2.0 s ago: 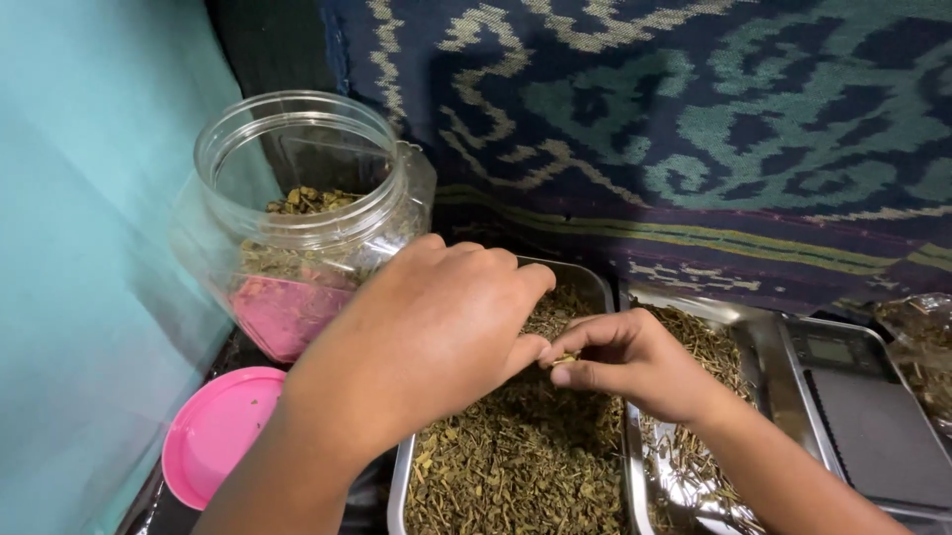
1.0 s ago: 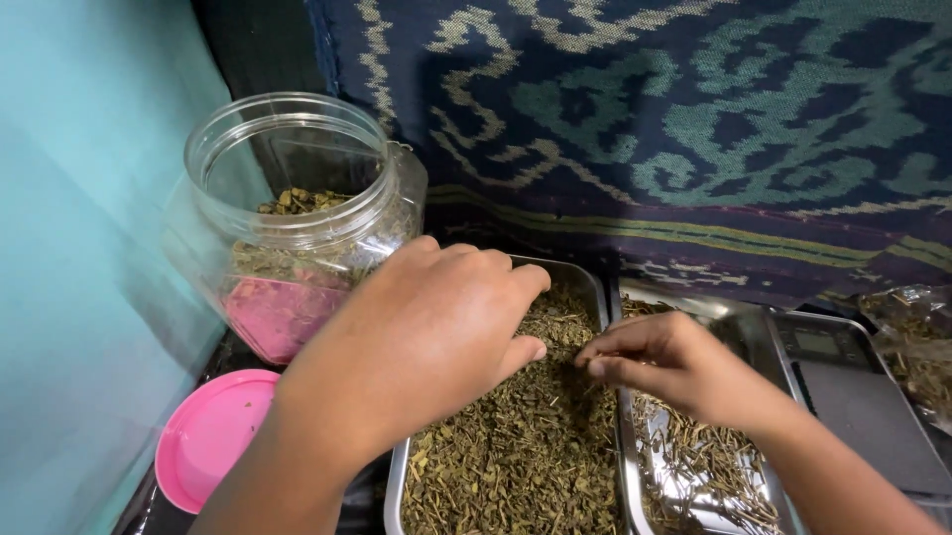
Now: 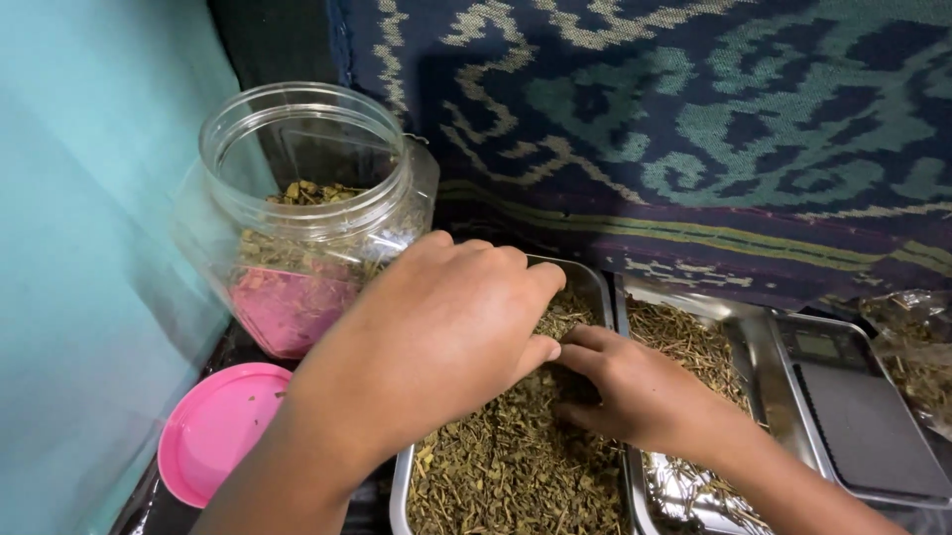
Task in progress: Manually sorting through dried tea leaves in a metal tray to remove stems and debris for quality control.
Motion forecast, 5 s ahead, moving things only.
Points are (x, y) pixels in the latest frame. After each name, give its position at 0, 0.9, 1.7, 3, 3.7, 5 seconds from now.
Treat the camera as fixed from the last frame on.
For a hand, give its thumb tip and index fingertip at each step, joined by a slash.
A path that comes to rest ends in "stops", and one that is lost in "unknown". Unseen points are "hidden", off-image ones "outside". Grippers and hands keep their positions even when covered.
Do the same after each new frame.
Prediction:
left hand: (551, 346)/(523, 321) (546, 345)/(511, 326) (546, 345)/(517, 322) (554, 351)/(517, 334) (546, 343)/(524, 330) (554, 348)/(542, 333)
right hand: (563, 415)/(544, 363) (596, 351)/(589, 346) (585, 363)/(593, 355) (702, 352)/(686, 336) (541, 339)/(538, 326) (548, 420)/(535, 332)

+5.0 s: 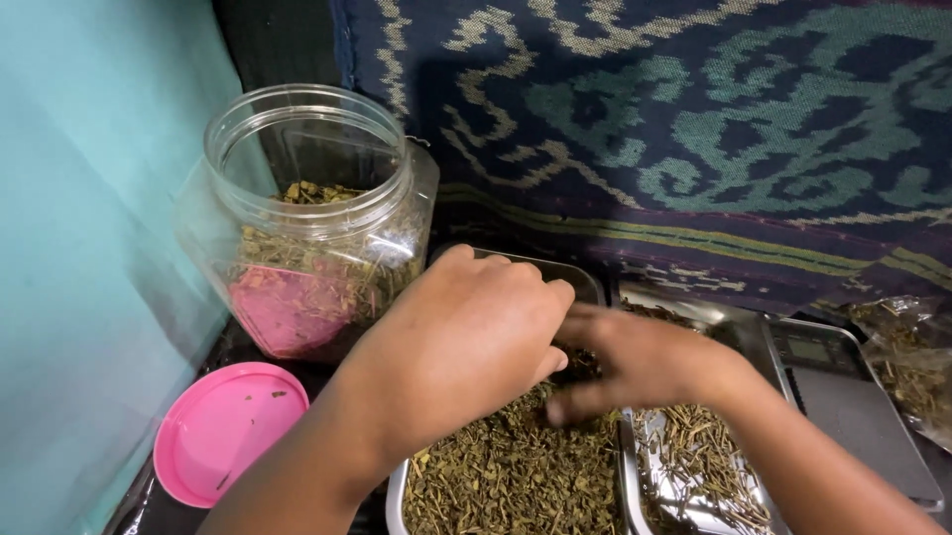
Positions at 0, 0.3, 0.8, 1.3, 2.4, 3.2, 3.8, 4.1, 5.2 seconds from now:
right hand: (546, 419)/(533, 333) (543, 423)/(531, 378) (557, 315)/(538, 327) (558, 365)/(542, 313) (546, 348)/(541, 359) (551, 301)/(577, 344) (548, 300)/(543, 321) (567, 298)/(525, 310) (523, 389)/(517, 368)

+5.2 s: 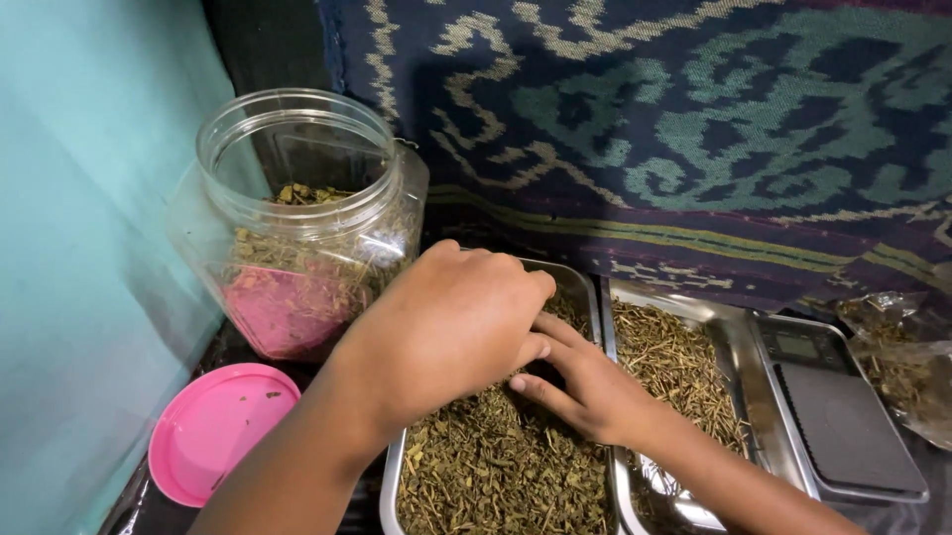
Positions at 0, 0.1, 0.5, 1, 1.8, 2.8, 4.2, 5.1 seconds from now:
left hand: (531, 329)/(519, 327) (534, 331)/(518, 328) (528, 330)/(526, 293) (554, 308)/(523, 330) (484, 330)/(494, 333) (494, 345)/(495, 350) (519, 353)/(495, 340) (518, 360)/(496, 337)
right hand: (512, 385)/(507, 366) (512, 386)/(509, 366) (509, 387)/(505, 341) (510, 388)/(505, 339) (555, 352)/(524, 326) (492, 393)/(489, 376) (563, 319)/(550, 271) (527, 370)/(522, 349)

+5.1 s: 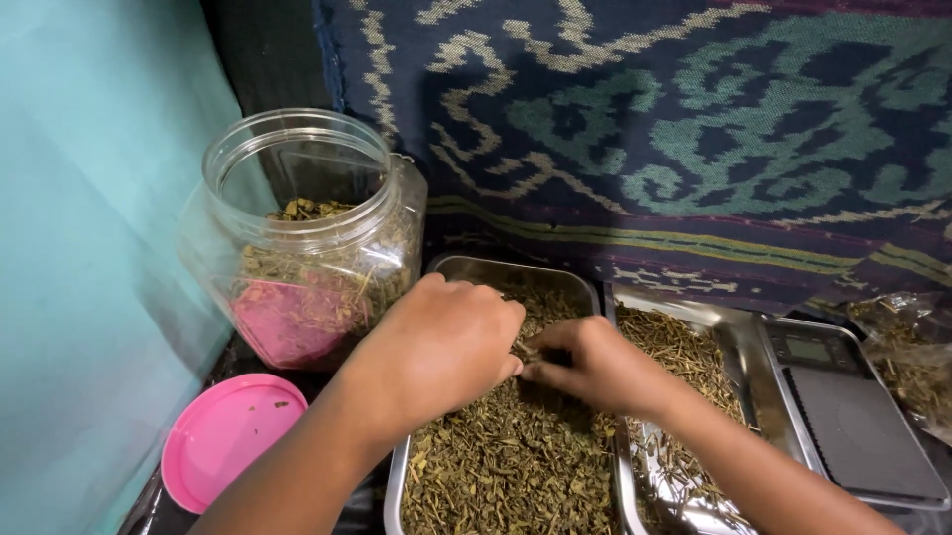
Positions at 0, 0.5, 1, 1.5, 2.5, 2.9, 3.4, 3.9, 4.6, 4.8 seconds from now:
left hand: (517, 367)/(495, 345) (521, 365)/(496, 343) (515, 361)/(495, 345) (516, 358)/(495, 341) (517, 363)/(498, 342) (515, 359)/(497, 343) (515, 366)/(497, 340) (518, 367)/(497, 343) (510, 344)/(497, 345) (512, 342)/(499, 345)
right hand: (528, 377)/(523, 356) (542, 337)/(530, 350) (531, 385)/(528, 346) (529, 386)/(529, 370) (533, 378)/(522, 361) (531, 374)/(521, 357) (524, 372)/(513, 358) (520, 373)/(511, 357) (528, 356)/(520, 349) (538, 339)/(528, 335)

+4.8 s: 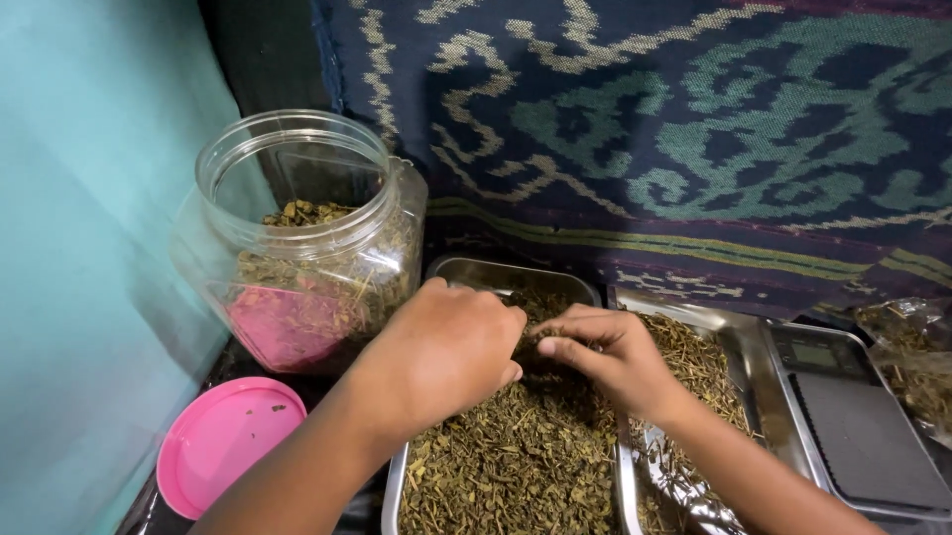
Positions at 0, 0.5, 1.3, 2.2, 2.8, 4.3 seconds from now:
pinch of dried tea leaves and stems: (541, 336) (566, 320) (625, 320) hidden hidden hidden
left hand: (512, 349)/(499, 351) (516, 363)/(498, 355) (518, 369)/(489, 361) (519, 367)/(491, 359) (515, 364)/(495, 353) (511, 375)/(492, 366)
right hand: (539, 345)/(529, 341) (563, 327)/(547, 324) (629, 338)/(620, 338) (659, 331)/(653, 316) (570, 342)/(561, 338) (608, 380)/(614, 363)

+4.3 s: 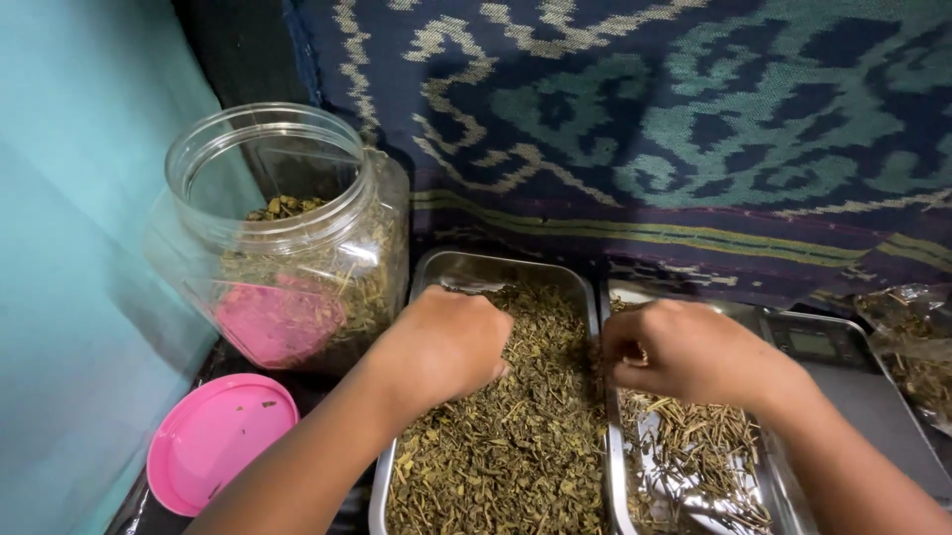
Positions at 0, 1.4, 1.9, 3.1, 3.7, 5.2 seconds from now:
left hand: (499, 369)/(481, 359) (491, 283)/(490, 285) (491, 297)/(493, 292) (496, 314)/(502, 335) (494, 317)/(496, 337) (478, 300)/(488, 327)
right hand: (598, 373)/(605, 355) (486, 366)/(477, 325) (515, 329)/(507, 328) (547, 374)/(542, 370) (568, 344)/(569, 334) (621, 344)/(615, 325)

